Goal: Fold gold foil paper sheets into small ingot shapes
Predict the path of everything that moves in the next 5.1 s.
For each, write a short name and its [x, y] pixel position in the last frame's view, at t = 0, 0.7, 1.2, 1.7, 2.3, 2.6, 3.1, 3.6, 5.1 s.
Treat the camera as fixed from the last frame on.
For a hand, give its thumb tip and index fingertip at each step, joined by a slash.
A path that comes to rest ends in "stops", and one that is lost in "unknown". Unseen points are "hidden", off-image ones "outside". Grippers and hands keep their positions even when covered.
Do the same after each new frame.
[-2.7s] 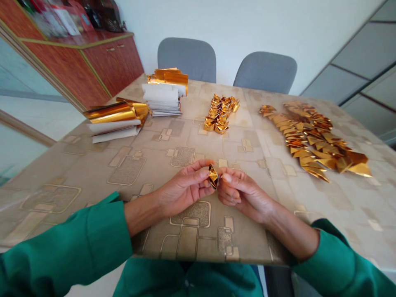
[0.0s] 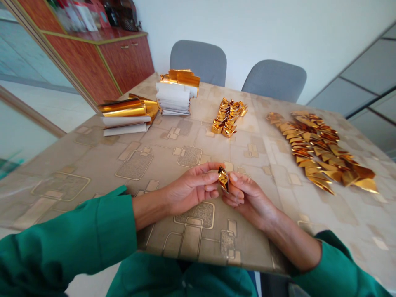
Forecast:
small gold foil ingot: [223, 180] [226, 178] [228, 179] [227, 175] [226, 181] [226, 181] [225, 184] [222, 171] [224, 176]
left hand: [220, 177]/[224, 168] [221, 176]/[224, 168] [226, 181]/[231, 171] [225, 182]/[223, 172] [223, 185]/[222, 181] [224, 185]/[226, 176] [224, 185]/[228, 178] [220, 174]/[222, 164] [221, 178]/[226, 167]
right hand: [230, 175]/[238, 192] [231, 171]/[232, 183] [236, 177]/[226, 183] [231, 178]/[232, 178] [230, 181]/[231, 177] [228, 183]/[231, 177] [227, 184]/[227, 179] [237, 173]/[231, 173] [235, 173]/[232, 175]

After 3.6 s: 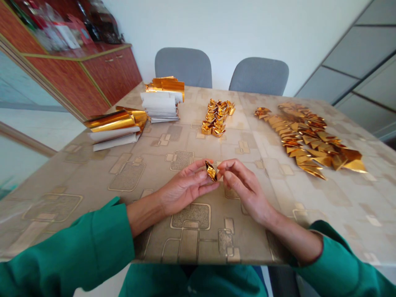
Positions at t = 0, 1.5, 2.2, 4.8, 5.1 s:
left hand: [209, 174]/[212, 164] [211, 178]/[215, 166] [211, 173]/[209, 166] [113, 136]/[108, 141] [109, 135]/[102, 139]
right hand: [225, 171]/[221, 172] [224, 172]/[222, 174] [217, 175]/[222, 174] [233, 159]/[233, 158] [232, 161]/[232, 161]

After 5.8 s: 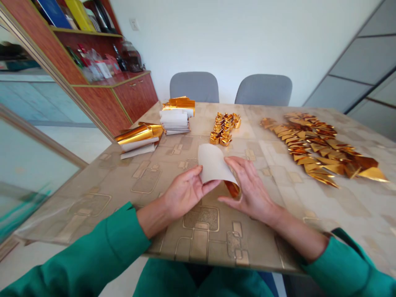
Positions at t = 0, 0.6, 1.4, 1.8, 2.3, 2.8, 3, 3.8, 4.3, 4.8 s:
gold foil sheet with white back: [215, 165] [217, 185] [220, 180] [223, 181] [229, 192] [223, 193] [220, 185] [223, 184] stops
left hand: [203, 167]/[209, 162] [203, 196]/[202, 170] [211, 194]/[211, 194] [209, 191]/[210, 179] [212, 198]/[218, 199] [206, 192]/[212, 189] [206, 195]/[212, 191] [208, 192]/[213, 174] [223, 232]/[228, 192] [223, 230]/[226, 191]
right hand: [221, 193]/[225, 160] [237, 197]/[225, 193] [241, 189]/[239, 191] [239, 184]/[241, 188] [244, 181]/[238, 184] [241, 189]/[236, 191] [237, 193]/[236, 194] [234, 184]/[235, 187] [235, 178]/[241, 183] [234, 177]/[242, 180]

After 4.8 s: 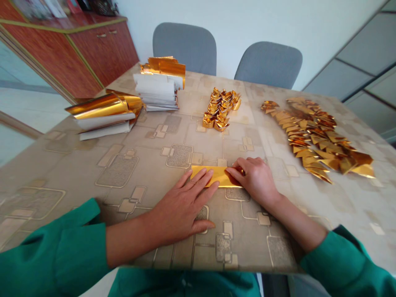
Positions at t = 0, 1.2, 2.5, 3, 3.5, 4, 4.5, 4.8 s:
left hand: [212, 227]/[217, 184] [203, 223]/[215, 187] [192, 198]/[198, 189] [195, 184]/[192, 186] [195, 181]/[194, 181] [195, 181]/[190, 182] stops
right hand: [228, 169]/[236, 172] [236, 199]/[232, 192] [246, 195]/[244, 196] [205, 190]/[211, 190] [216, 186]/[216, 190] [213, 182]/[219, 189] stops

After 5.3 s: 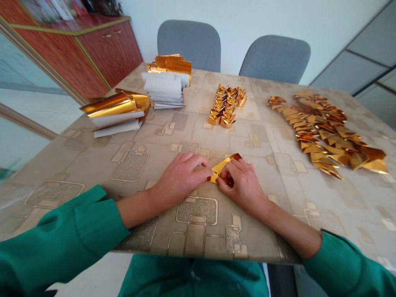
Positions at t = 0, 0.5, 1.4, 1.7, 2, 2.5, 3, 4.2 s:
gold foil sheet with white back: [222, 167] [227, 169] [228, 169] [227, 171] [226, 181] [221, 175] [220, 167] [216, 174]
left hand: [206, 179]/[208, 176] [208, 190]/[213, 185] [204, 190]/[213, 183] [201, 190]/[210, 182] [196, 179]/[206, 176] [214, 170]/[214, 165] [224, 204]/[220, 184] [205, 189]/[201, 190]
right hand: [221, 177]/[225, 180] [223, 191]/[219, 189] [224, 192]/[215, 183] [229, 194]/[222, 188] [250, 193]/[238, 185] [226, 194]/[223, 188] [225, 190]/[220, 191] [220, 180]/[223, 184]

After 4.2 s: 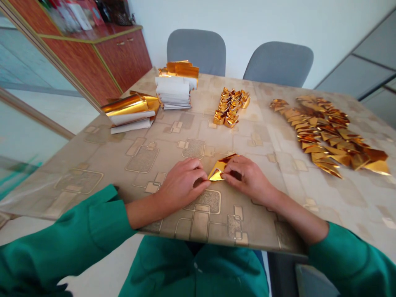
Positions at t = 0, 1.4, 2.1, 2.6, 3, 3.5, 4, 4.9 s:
left hand: [209, 182]/[205, 183] [214, 187]/[218, 183] [198, 191]/[206, 187] [212, 191]/[220, 185] [212, 188]/[223, 182] [218, 179]/[217, 179] [217, 172]/[223, 165] [215, 170]/[222, 153]
right hand: [224, 174]/[226, 179] [229, 190]/[221, 182] [233, 189]/[224, 182] [235, 190]/[226, 183] [244, 176]/[235, 169] [228, 162]/[227, 164] [227, 160]/[226, 163] [233, 162]/[231, 163]

